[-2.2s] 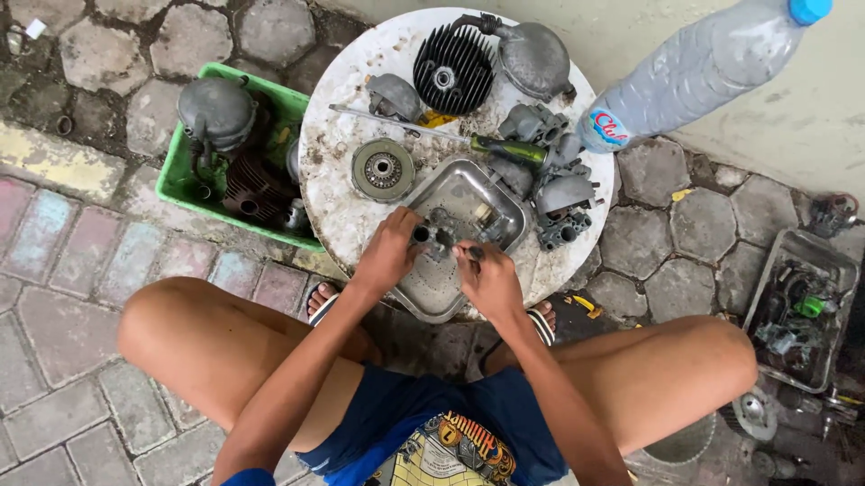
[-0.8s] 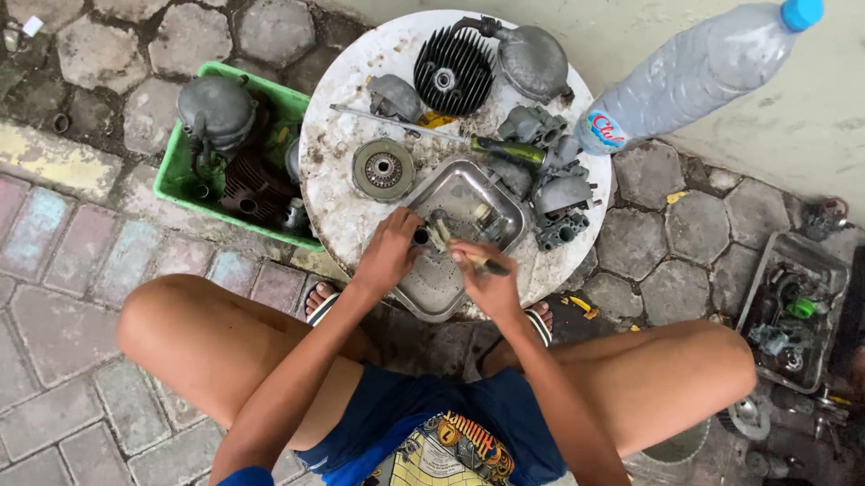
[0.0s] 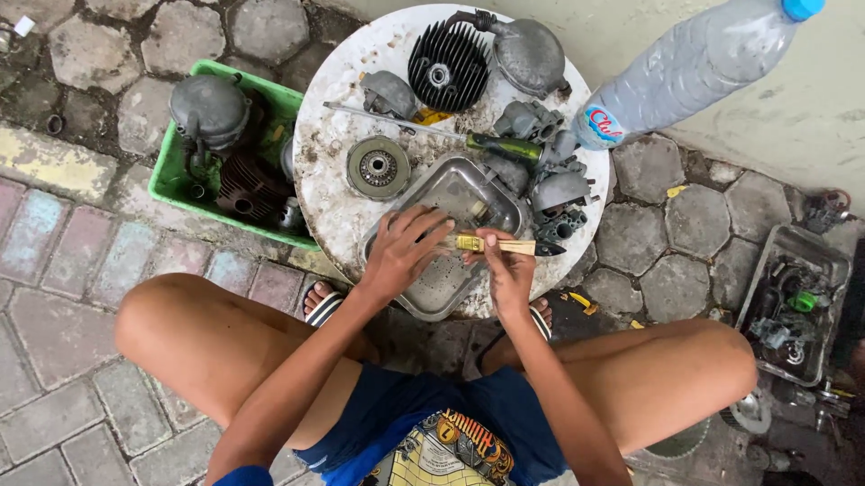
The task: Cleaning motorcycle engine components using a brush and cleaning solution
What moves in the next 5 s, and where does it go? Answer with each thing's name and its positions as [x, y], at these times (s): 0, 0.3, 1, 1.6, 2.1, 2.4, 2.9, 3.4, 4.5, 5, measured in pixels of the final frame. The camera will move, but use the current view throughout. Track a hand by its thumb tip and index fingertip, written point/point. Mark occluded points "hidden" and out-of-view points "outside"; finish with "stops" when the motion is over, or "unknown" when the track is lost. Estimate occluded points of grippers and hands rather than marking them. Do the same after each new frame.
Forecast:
wooden-handled paintbrush with black tip: [497, 246] [498, 245] [484, 248] [462, 263] [465, 263] [462, 261] [508, 253] [507, 262] [494, 261] [494, 259]
left hand: [444, 249]/[452, 225] [443, 241]/[449, 236] [422, 223]/[429, 215] [429, 250]/[435, 225] [421, 255]/[432, 225] [412, 252]/[429, 225] [457, 263]/[434, 223] [445, 260]/[439, 216] [439, 267]/[438, 231] [444, 266]/[437, 239]
right hand: [492, 238]/[480, 232] [493, 242]/[480, 238] [475, 242]/[470, 239] [450, 262]/[440, 252] [449, 259]/[443, 248] [450, 267]/[442, 254] [498, 238]/[492, 232] [501, 253]/[496, 282] [495, 254]/[480, 279] [496, 248]/[483, 272]

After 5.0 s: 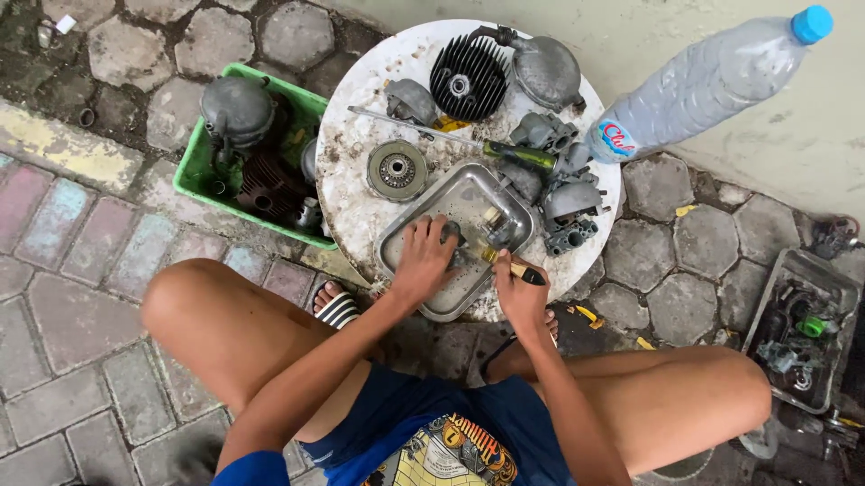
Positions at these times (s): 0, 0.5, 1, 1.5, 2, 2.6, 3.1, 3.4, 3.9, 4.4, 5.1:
wooden-handled paintbrush with black tip: [506, 262] [502, 263] [507, 267] [497, 259] [491, 244] [485, 233] [477, 243] [479, 247] [487, 241] [471, 250] [471, 251]
left hand: [456, 268]/[451, 240] [457, 252]/[457, 249] [431, 254]/[449, 251] [452, 264]/[437, 213] [450, 267]/[434, 225] stops
right hand: [508, 251]/[494, 275] [503, 252]/[491, 273] [504, 255]/[499, 265] [494, 255]/[481, 278] [488, 241]/[484, 267] [473, 232]/[467, 251] [464, 243]/[465, 263] [469, 242]/[469, 265] [477, 230]/[477, 256] [472, 241]/[466, 270] [470, 234]/[462, 263]

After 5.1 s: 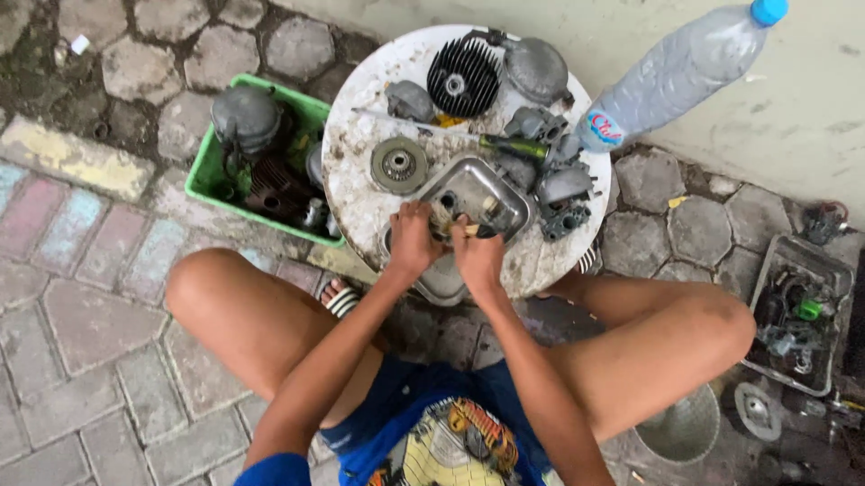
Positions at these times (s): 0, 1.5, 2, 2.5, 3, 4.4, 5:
wooden-handled paintbrush with black tip: [468, 231] [472, 221] [468, 192] [467, 216] [463, 216] [500, 222] [506, 209]
left hand: [448, 246]/[430, 215] [458, 248]/[430, 209] [448, 240]/[425, 211] [434, 247]/[425, 214] [431, 239]/[422, 209] [451, 249]/[445, 185] [453, 233]/[439, 181]
right hand: [466, 214]/[460, 243] [475, 211]/[469, 236] [460, 190]/[461, 208] [462, 208]/[459, 235] [471, 208]/[468, 234] [503, 208]/[485, 238] [515, 195]/[491, 224]

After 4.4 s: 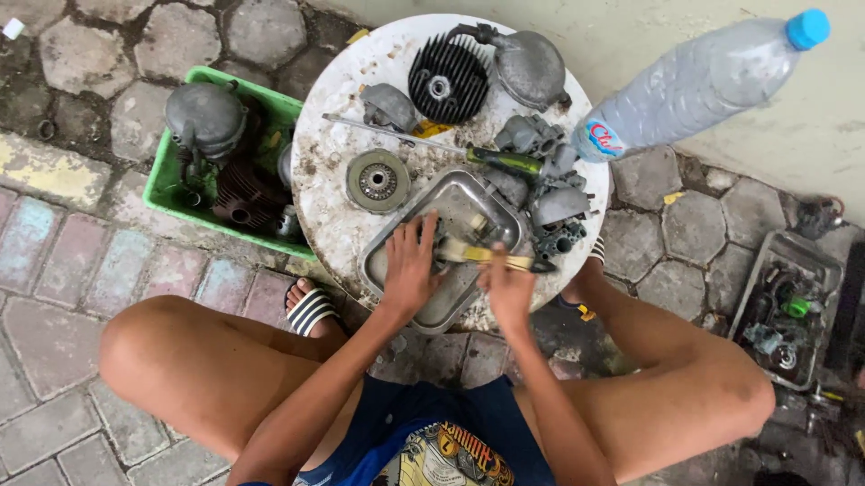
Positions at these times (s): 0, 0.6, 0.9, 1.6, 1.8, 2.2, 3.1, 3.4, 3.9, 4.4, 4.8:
wooden-handled paintbrush with black tip: [493, 258] [501, 247] [512, 241] [510, 242] [510, 242] [518, 244] [517, 248] [519, 248] [483, 270] [489, 263] [497, 266]
small grey metal carburetor body: [438, 251] [434, 245] [430, 240] [427, 233] [428, 233] [436, 239] [436, 244] [431, 236] stops
left hand: [441, 277]/[434, 213] [442, 263]/[427, 209] [440, 257]/[416, 205] [439, 261]/[434, 255] [444, 260]/[439, 257] [442, 263]/[439, 260] [441, 257]/[439, 255] [430, 240]/[420, 233] [428, 234]/[423, 233] [421, 242]/[419, 235] [417, 240]/[415, 234]
right hand: [498, 244]/[477, 273] [511, 232]/[484, 262] [519, 229]/[495, 244] [512, 235]/[500, 236] [514, 236]/[504, 234] [520, 233]/[495, 248] [523, 237]/[494, 253] [524, 237]/[495, 255] [481, 262]/[468, 293] [494, 254]/[470, 270] [504, 257]/[483, 272]

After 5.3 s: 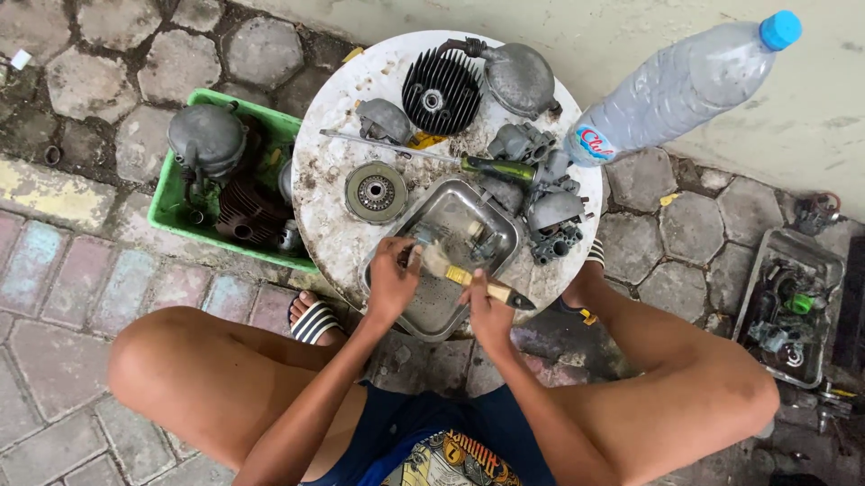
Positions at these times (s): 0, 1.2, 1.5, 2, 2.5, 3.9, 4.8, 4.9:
wooden-handled paintbrush with black tip: [477, 282] [461, 292] [484, 271] [503, 264] [497, 267] [475, 283] [495, 265] [493, 265]
right hand: [481, 275]/[464, 301] [450, 277]/[454, 304] [488, 260]/[468, 295] [510, 253]/[480, 282] [500, 256]/[485, 266] [472, 279]/[463, 286] [499, 249]/[475, 279] [499, 250]/[472, 282]

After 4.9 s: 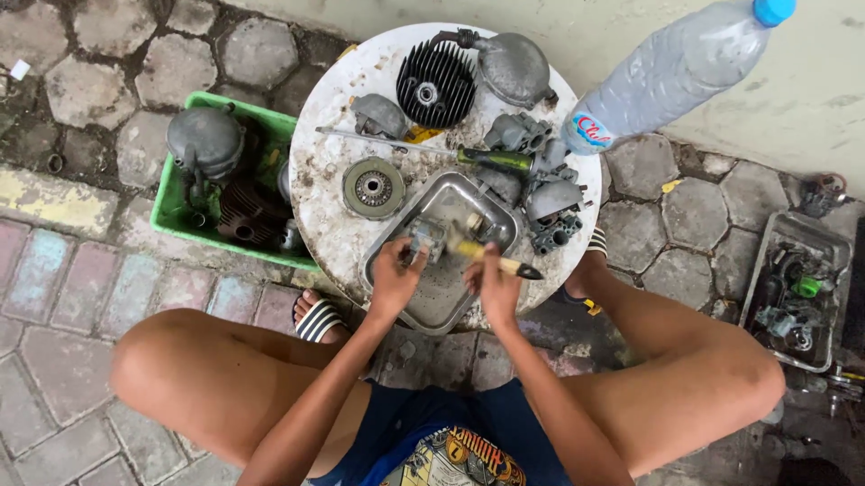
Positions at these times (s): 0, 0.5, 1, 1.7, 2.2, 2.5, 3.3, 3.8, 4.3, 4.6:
wooden-handled paintbrush with black tip: [489, 258] [493, 255] [501, 263] [481, 269] [476, 269] [466, 279] [455, 305] [494, 252] stops
small grey metal carburetor body: [427, 240] [429, 241] [428, 248] [419, 249] [416, 250] [415, 249] [421, 250] [418, 259] [433, 264] [434, 264]
left hand: [427, 250]/[416, 242] [441, 255]/[415, 239] [439, 250]/[411, 244] [415, 240]/[413, 256] [415, 241]/[410, 252] [409, 237]/[403, 242] [408, 238]/[395, 235] [435, 253]/[416, 246] [450, 268]/[432, 256] [444, 270]/[429, 255]
right hand: [495, 243]/[468, 276] [493, 246]/[475, 277] [500, 251]/[492, 271] [481, 262]/[469, 284] [475, 260]/[467, 293] [458, 272]/[457, 301] [447, 298]/[448, 302] [500, 240]/[485, 258] [486, 240]/[474, 264] [494, 240]/[481, 260]

